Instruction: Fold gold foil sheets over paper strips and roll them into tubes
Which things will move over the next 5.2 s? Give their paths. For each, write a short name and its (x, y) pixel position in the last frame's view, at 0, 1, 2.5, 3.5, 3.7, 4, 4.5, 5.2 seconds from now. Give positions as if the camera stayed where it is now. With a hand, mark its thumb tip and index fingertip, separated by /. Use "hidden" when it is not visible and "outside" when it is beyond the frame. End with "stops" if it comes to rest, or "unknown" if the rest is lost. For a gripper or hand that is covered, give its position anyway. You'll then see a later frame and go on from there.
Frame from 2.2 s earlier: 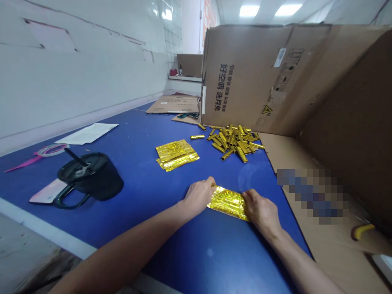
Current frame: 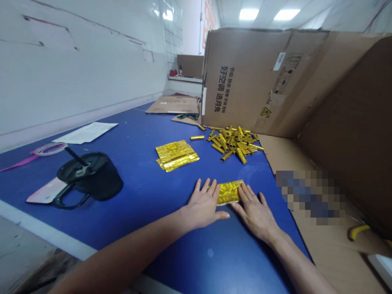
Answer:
gold foil sheet with brown paper backing: (225, 193) (240, 215) (225, 188) (232, 186) (228, 189) (223, 200) (228, 216) (228, 202)
left hand: (231, 217)/(220, 186) (237, 233)/(239, 216) (219, 215)/(213, 186) (229, 213)/(218, 184) (224, 197)/(215, 176) (226, 204)/(220, 180) (228, 216)/(226, 182) (219, 202)/(222, 200)
right hand: (233, 202)/(240, 187) (241, 200)/(243, 183) (234, 209)/(238, 189) (231, 217)/(236, 195) (223, 233)/(225, 205) (210, 274)/(202, 230) (227, 215)/(221, 198) (232, 207)/(237, 201)

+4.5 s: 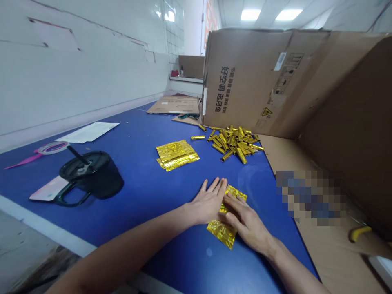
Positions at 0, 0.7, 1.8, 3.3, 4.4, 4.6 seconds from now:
gold foil sheet with brown paper backing: (228, 216) (228, 202) (229, 202) (228, 191) stops
left hand: (228, 216)/(226, 182) (219, 201)/(222, 200) (223, 211)/(223, 194) (214, 196)/(216, 196) (209, 190)/(208, 189) (208, 190)/(208, 189)
right hand: (226, 215)/(220, 198) (232, 207)/(236, 201) (249, 211)/(239, 199) (244, 204)/(245, 211) (245, 198)/(245, 204) (244, 198)/(244, 203)

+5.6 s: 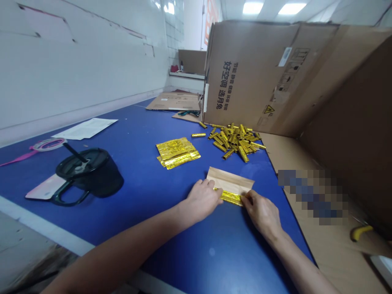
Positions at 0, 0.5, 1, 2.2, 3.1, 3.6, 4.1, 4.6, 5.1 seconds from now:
gold foil sheet with brown paper backing: (229, 187) (229, 187) (230, 187) (230, 195) (230, 198) (234, 223) (236, 221) (233, 216) (224, 208)
left hand: (221, 200)/(218, 194) (227, 228)/(224, 201) (226, 228)/(218, 196) (217, 190)/(219, 177) (226, 209)/(223, 184) (227, 225)/(234, 201) (221, 217)/(224, 216) (221, 211)/(227, 208) (213, 197)/(217, 192)
right hand: (244, 197)/(245, 202) (250, 197)/(249, 199) (227, 221)/(229, 205) (207, 262)/(205, 225) (224, 238)/(213, 228) (237, 212)/(228, 203) (237, 207)/(234, 201) (233, 210)/(230, 198) (231, 216)/(236, 203)

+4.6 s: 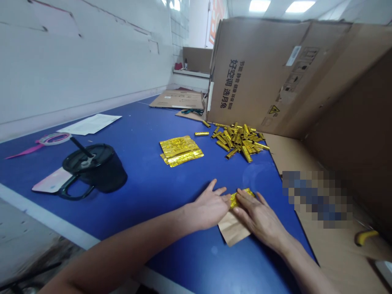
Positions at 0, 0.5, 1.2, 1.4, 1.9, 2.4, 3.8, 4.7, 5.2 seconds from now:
gold foil sheet with brown paper backing: (236, 216) (227, 207) (226, 205) (227, 205) (227, 199) (228, 200) (227, 199) stops
left hand: (224, 210)/(230, 208) (215, 196)/(220, 192) (229, 208)/(227, 191) (231, 228)/(226, 192) (223, 208)/(219, 201) (223, 193)/(219, 196) (216, 200)/(224, 193) unknown
right hand: (236, 210)/(233, 198) (234, 216)/(239, 203) (229, 217)/(228, 196) (240, 228)/(240, 197) (245, 217)/(240, 213) (244, 207)/(240, 210) (242, 211)/(231, 199) (240, 211)/(231, 198) (227, 225)/(226, 201)

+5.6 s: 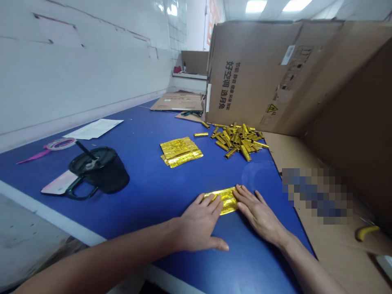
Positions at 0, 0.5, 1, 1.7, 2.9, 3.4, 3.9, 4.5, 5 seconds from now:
gold foil sheet with brown paper backing: (224, 202) (230, 215) (229, 213) (231, 214) (232, 213) (238, 216) stops
left hand: (231, 252)/(225, 204) (242, 277)/(238, 226) (235, 290)/(239, 225) outside/(238, 225) (235, 242)/(234, 228) (243, 271)/(251, 223) (242, 289)/(252, 229) stops
right hand: (238, 204)/(233, 192) (239, 207)/(235, 190) (239, 208)/(235, 189) (254, 191)/(262, 179) (235, 195)/(238, 179) unknown

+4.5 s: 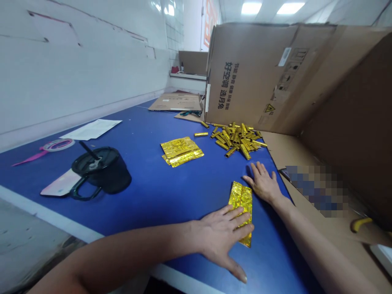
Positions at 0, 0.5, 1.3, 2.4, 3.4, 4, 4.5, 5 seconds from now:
left hand: (249, 281)/(255, 226) (249, 280)/(256, 226) outside/(257, 246) (240, 225)/(247, 221) (235, 232)/(237, 221) (240, 236)/(243, 198) (232, 232)/(248, 189) (237, 238)/(245, 194)
right hand: (245, 176)/(251, 165) (224, 193)/(222, 177) (224, 184)/(226, 169) (243, 211)/(233, 207) (243, 211)/(234, 199) (243, 211)/(233, 201) (241, 213)/(235, 203) (242, 215)/(234, 199)

